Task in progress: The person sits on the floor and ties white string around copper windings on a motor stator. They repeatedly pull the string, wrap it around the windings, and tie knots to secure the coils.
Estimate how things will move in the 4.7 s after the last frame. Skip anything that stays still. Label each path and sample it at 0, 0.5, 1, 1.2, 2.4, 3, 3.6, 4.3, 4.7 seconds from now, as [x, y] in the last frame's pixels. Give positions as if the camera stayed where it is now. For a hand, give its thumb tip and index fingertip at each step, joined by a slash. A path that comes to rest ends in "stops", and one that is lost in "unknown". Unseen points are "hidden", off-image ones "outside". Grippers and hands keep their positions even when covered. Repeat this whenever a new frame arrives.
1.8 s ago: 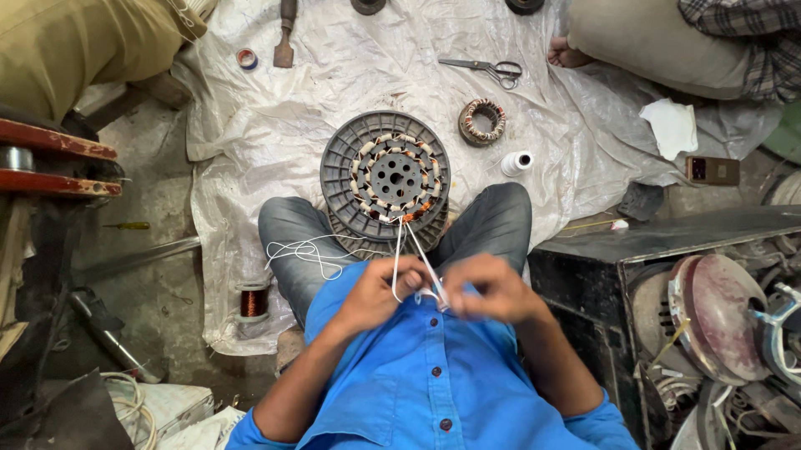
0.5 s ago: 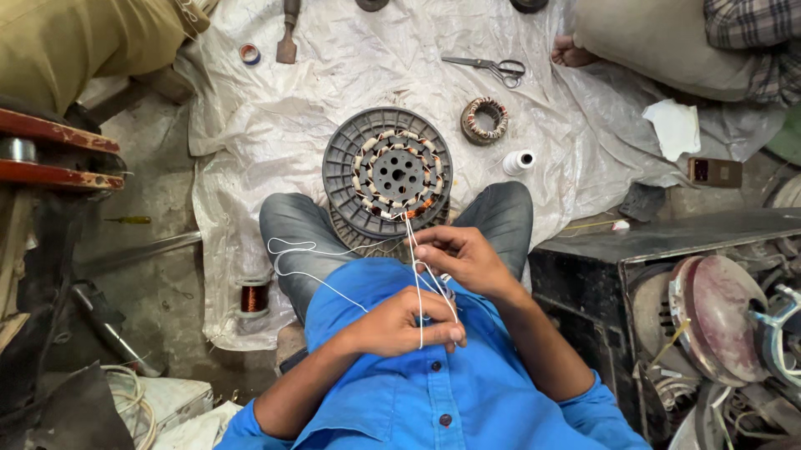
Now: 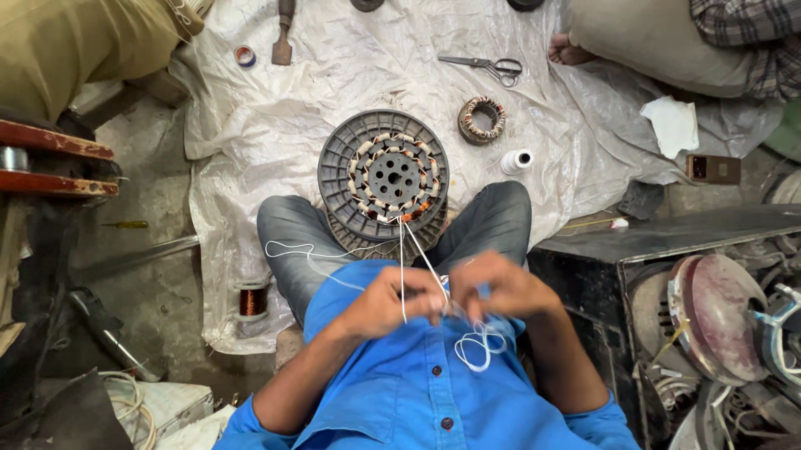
white string: [438, 290] [435, 290] [442, 301] [447, 300] [443, 304] [450, 308] [445, 308] [448, 306] [438, 300]
left hand: [440, 302]/[444, 311] [435, 315]/[445, 299] [454, 360]/[456, 362] [448, 328]/[450, 331] [424, 307]/[426, 316] [435, 310]/[439, 318] [410, 256]/[433, 274] [393, 246]/[404, 252] [441, 298]/[439, 285]
right hand: [464, 307]/[461, 307] [449, 316]/[442, 311] [430, 248]/[420, 248] [431, 271]/[420, 267] [405, 238]/[411, 230] [446, 265]/[446, 271] [494, 387]/[490, 384] [422, 256]/[412, 249] [482, 374]/[471, 362]

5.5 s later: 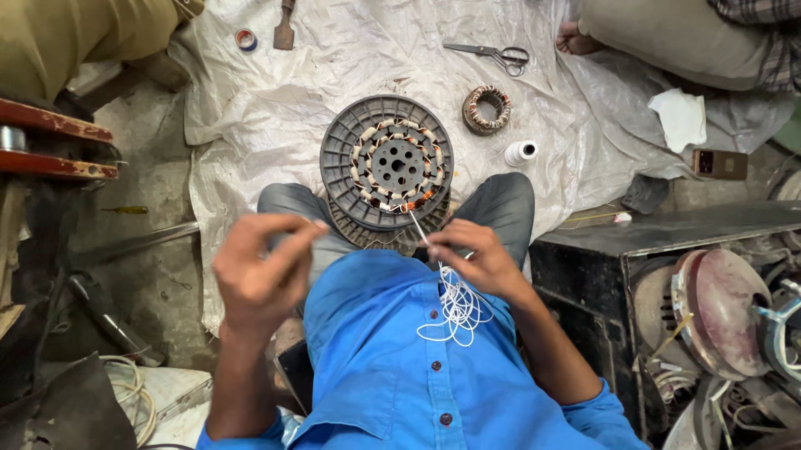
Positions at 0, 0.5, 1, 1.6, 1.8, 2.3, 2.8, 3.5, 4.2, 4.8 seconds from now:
left hand: [315, 240]/[326, 227] [405, 217]/[403, 207] [397, 221]/[398, 205] [401, 220]/[398, 206] [399, 217]/[397, 206] [398, 223]/[404, 209] [391, 224]/[397, 212] [395, 217]/[391, 205] stops
right hand: [433, 253]/[425, 245] [470, 267]/[463, 255] [447, 271]/[442, 263] [418, 229]/[431, 217] [411, 233]/[421, 217] [409, 228]/[411, 217] [408, 226]/[412, 218] [406, 230]/[409, 224] [409, 244]/[414, 240] [414, 240]/[409, 243]

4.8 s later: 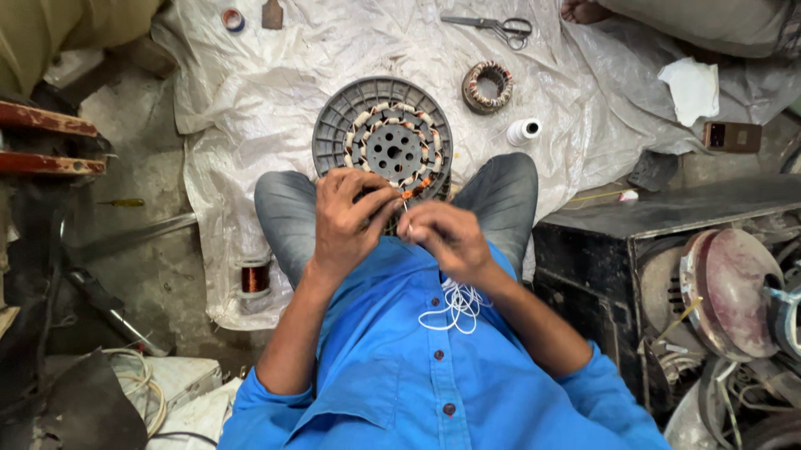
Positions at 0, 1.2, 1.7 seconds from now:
right hand: [414, 227]/[408, 229] [423, 245]/[416, 253] [418, 244]/[414, 253]

